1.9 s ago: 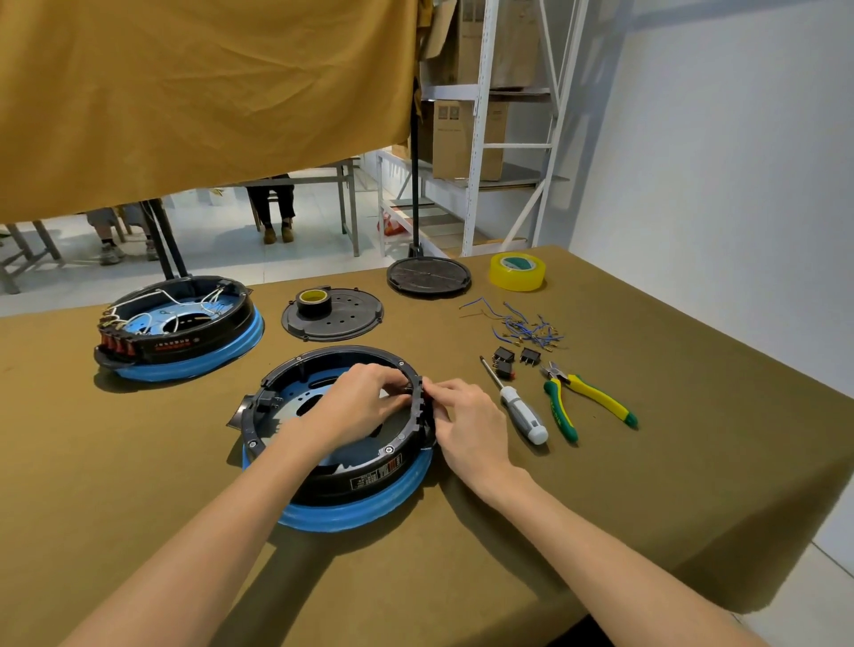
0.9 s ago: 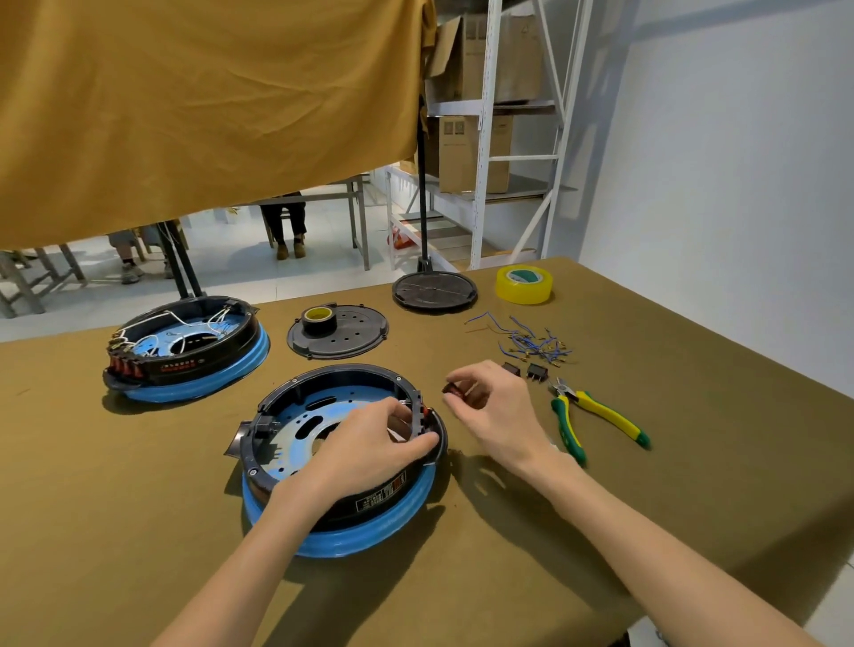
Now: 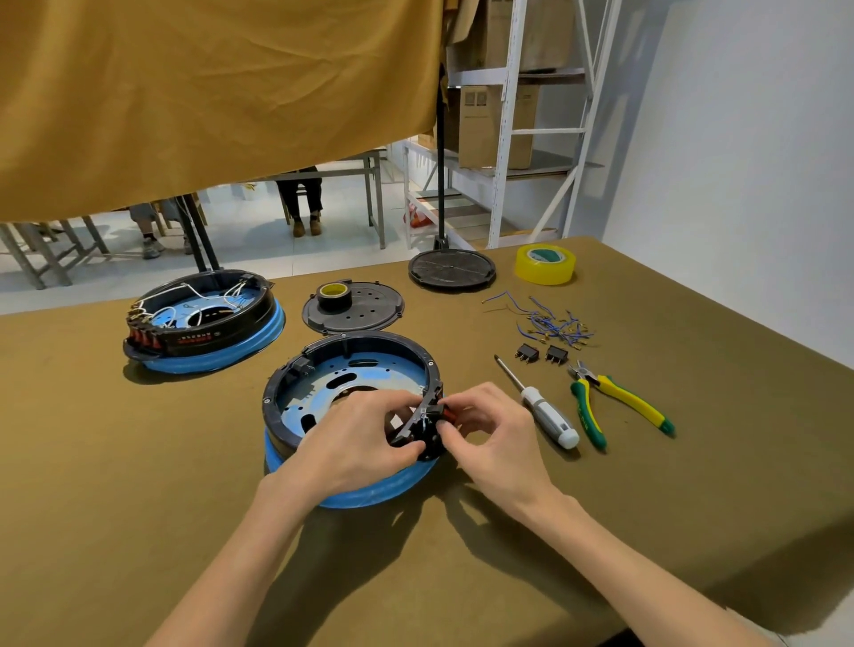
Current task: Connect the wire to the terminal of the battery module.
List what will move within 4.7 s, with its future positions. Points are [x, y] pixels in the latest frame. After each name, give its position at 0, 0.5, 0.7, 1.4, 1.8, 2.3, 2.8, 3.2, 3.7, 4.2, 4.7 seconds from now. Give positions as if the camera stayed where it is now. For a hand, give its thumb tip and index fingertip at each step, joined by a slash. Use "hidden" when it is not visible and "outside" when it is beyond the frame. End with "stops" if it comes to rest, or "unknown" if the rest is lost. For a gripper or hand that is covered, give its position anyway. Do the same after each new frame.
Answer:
black and red rocker switch: [439, 415] [422, 443] [416, 449] [418, 443] [418, 441] [412, 437] [410, 432] [409, 434] stops
left hand: [426, 437]/[432, 401] [415, 446]/[414, 414] [409, 447]/[415, 414] [408, 448]/[413, 407] [406, 447]/[415, 408] [400, 448]/[416, 411] [398, 441]/[417, 409] [400, 442]/[418, 409] [400, 441]/[410, 400] [398, 433]/[409, 403] [395, 436]/[407, 405]
right hand: [442, 422]/[438, 404] [414, 450]/[417, 429] [411, 454]/[411, 429] [414, 446]/[415, 425] [417, 449]/[413, 429] [415, 441]/[411, 425] [415, 437]/[411, 421] [412, 440]/[409, 422] [416, 447]/[410, 426] [408, 440]/[405, 428] [403, 443]/[403, 428]

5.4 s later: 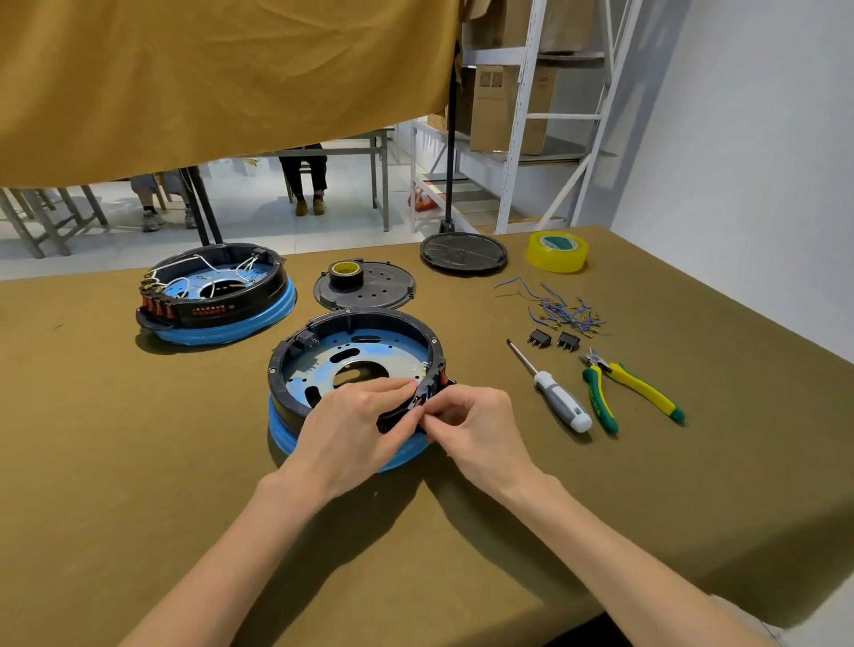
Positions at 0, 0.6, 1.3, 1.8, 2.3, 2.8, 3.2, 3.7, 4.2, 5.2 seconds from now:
round black and blue housing: [356, 391] [360, 387] [359, 387] [358, 386] [364, 380] [370, 371] stops
black and red rocker switch: [422, 412] [424, 404] [419, 406] [422, 402] [428, 392] stops
black and red rocker switch: [539, 339] [539, 339] [539, 339] [539, 339] [539, 339] [538, 332] [493, 313] [458, 360] [449, 368] [449, 368]
left hand: [422, 409]/[420, 380] [421, 401]/[417, 381] [409, 405]/[417, 378] [419, 399]/[417, 374] [427, 383]/[422, 360] [435, 352]/[433, 358] [422, 351]/[431, 355] [418, 356]/[435, 359] stops
right hand: [424, 416]/[416, 409] [425, 408]/[418, 396] [419, 410]/[416, 396] [421, 405]/[415, 395] [427, 397]/[422, 384] [537, 333]/[549, 339] [488, 317]/[492, 312] [450, 370]/[453, 356] [442, 377]/[447, 367] [445, 374]/[441, 362]

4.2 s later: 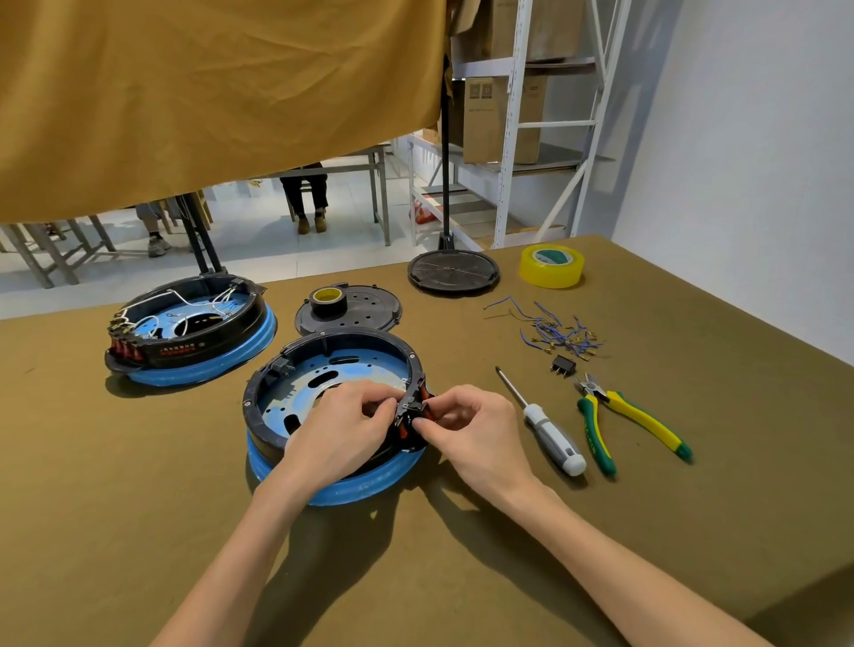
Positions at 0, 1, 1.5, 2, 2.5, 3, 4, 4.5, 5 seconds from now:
left hand: [391, 395]/[410, 392] [395, 397]/[415, 393] [394, 395]/[413, 398] [393, 395]/[411, 398] [392, 395]/[409, 390] [394, 397]/[410, 391] [410, 407]/[404, 398] [397, 419]/[380, 403] [398, 421]/[390, 402]
right hand: [417, 420]/[422, 408] [419, 416]/[416, 402] [412, 417]/[412, 404] [412, 419]/[410, 407] [412, 415]/[408, 406] [414, 410]/[412, 414] [418, 412]/[415, 395] [397, 422]/[396, 401] [397, 421]/[399, 403]

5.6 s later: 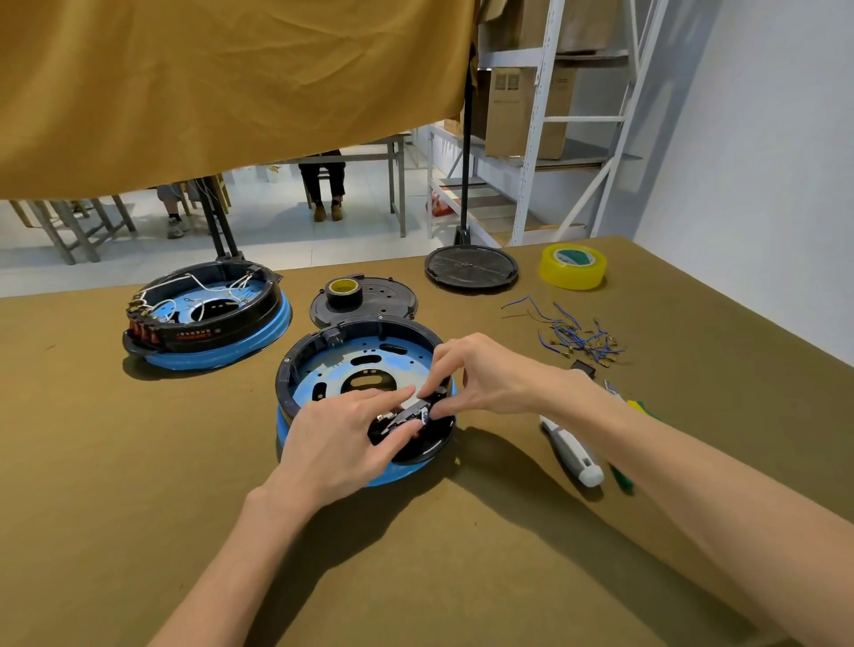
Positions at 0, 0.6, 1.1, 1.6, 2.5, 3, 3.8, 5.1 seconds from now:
black and red rocker switch: [583, 370] [583, 370] [583, 370] [583, 370] [583, 370] [583, 370] [519, 352] [468, 386]
left hand: [420, 416]/[415, 382] [420, 416]/[409, 389] [423, 415]/[410, 393] [443, 400]/[445, 376] [442, 398]/[439, 378] [450, 391]/[441, 363] [447, 392]/[433, 349] [397, 383]/[432, 378]
right hand: [427, 408]/[414, 393] [436, 408]/[422, 387] [439, 403]/[421, 388] [442, 413]/[465, 400] [449, 401]/[456, 404] [452, 382]/[460, 389] [503, 358]/[511, 350] [469, 393]/[469, 381]

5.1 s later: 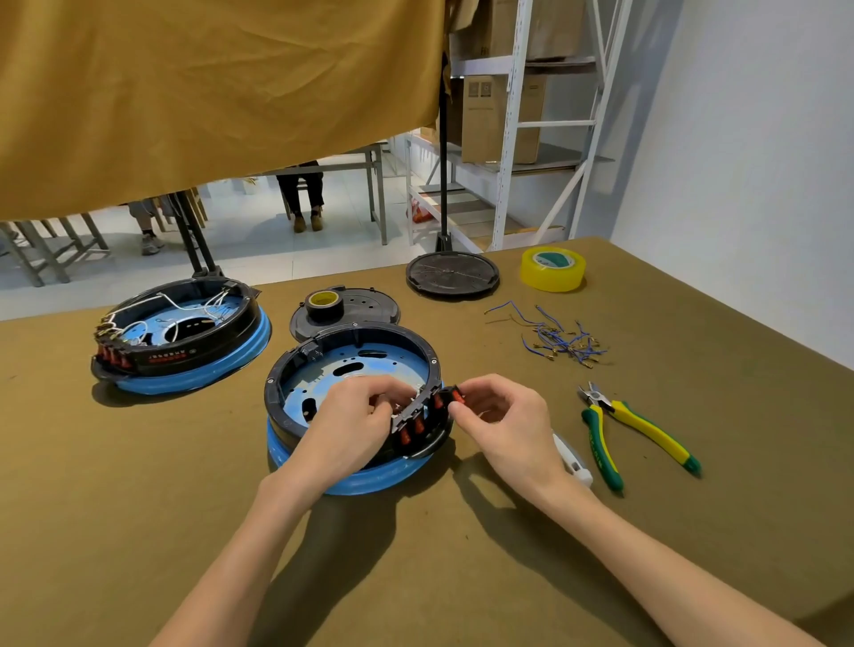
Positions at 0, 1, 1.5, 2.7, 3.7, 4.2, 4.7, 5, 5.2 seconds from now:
round black and blue housing: [356, 408] [358, 408] [356, 407] [352, 408] [352, 408] [373, 408] [376, 411] [378, 406] [382, 406]
black and red rocker switch: [452, 396] [442, 407] [444, 414] [426, 408] hidden hidden hidden hidden hidden
left hand: [381, 397]/[416, 390] [402, 417]/[430, 400] [402, 417]/[430, 401] [404, 401]/[417, 378] [429, 398]/[409, 385] [434, 420]/[408, 409] [409, 445]/[394, 410] [399, 437]/[390, 412] [396, 444]/[381, 401]
right hand: [454, 403]/[454, 391] [443, 414]/[440, 399] [441, 420]/[440, 407] [431, 411]/[425, 397] [436, 391]/[415, 374] [439, 410]/[429, 395] [418, 440]/[413, 394] [412, 430]/[423, 402] [413, 433]/[433, 405]

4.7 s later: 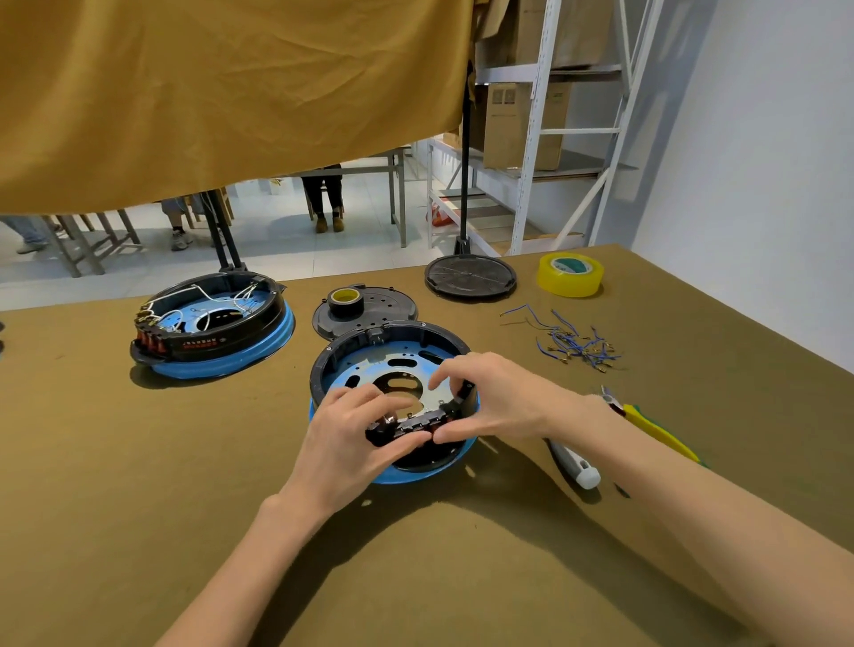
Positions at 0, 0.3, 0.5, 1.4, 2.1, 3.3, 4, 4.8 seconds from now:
round black and blue housing: [394, 402] [395, 396] [399, 397] [400, 395] [403, 396] [405, 397] [410, 403] [420, 391]
black and red rocker switch: hidden hidden hidden hidden hidden [418, 441] [439, 442] [469, 418]
black and red rocker switch: hidden hidden hidden hidden hidden [434, 439] [454, 436] [483, 409]
left hand: [424, 434]/[410, 401] [414, 426]/[406, 404] [411, 433]/[398, 393] [418, 425]/[404, 392] [423, 426]/[403, 391] [420, 429]/[405, 400] [441, 427]/[417, 413] [463, 403]/[440, 402]
right hand: [432, 431]/[428, 387] [426, 421]/[438, 395] [427, 423]/[447, 398] [429, 425]/[460, 399] [440, 422]/[466, 399] [428, 427]/[467, 403] [457, 410]/[466, 390] [547, 342]/[547, 347]

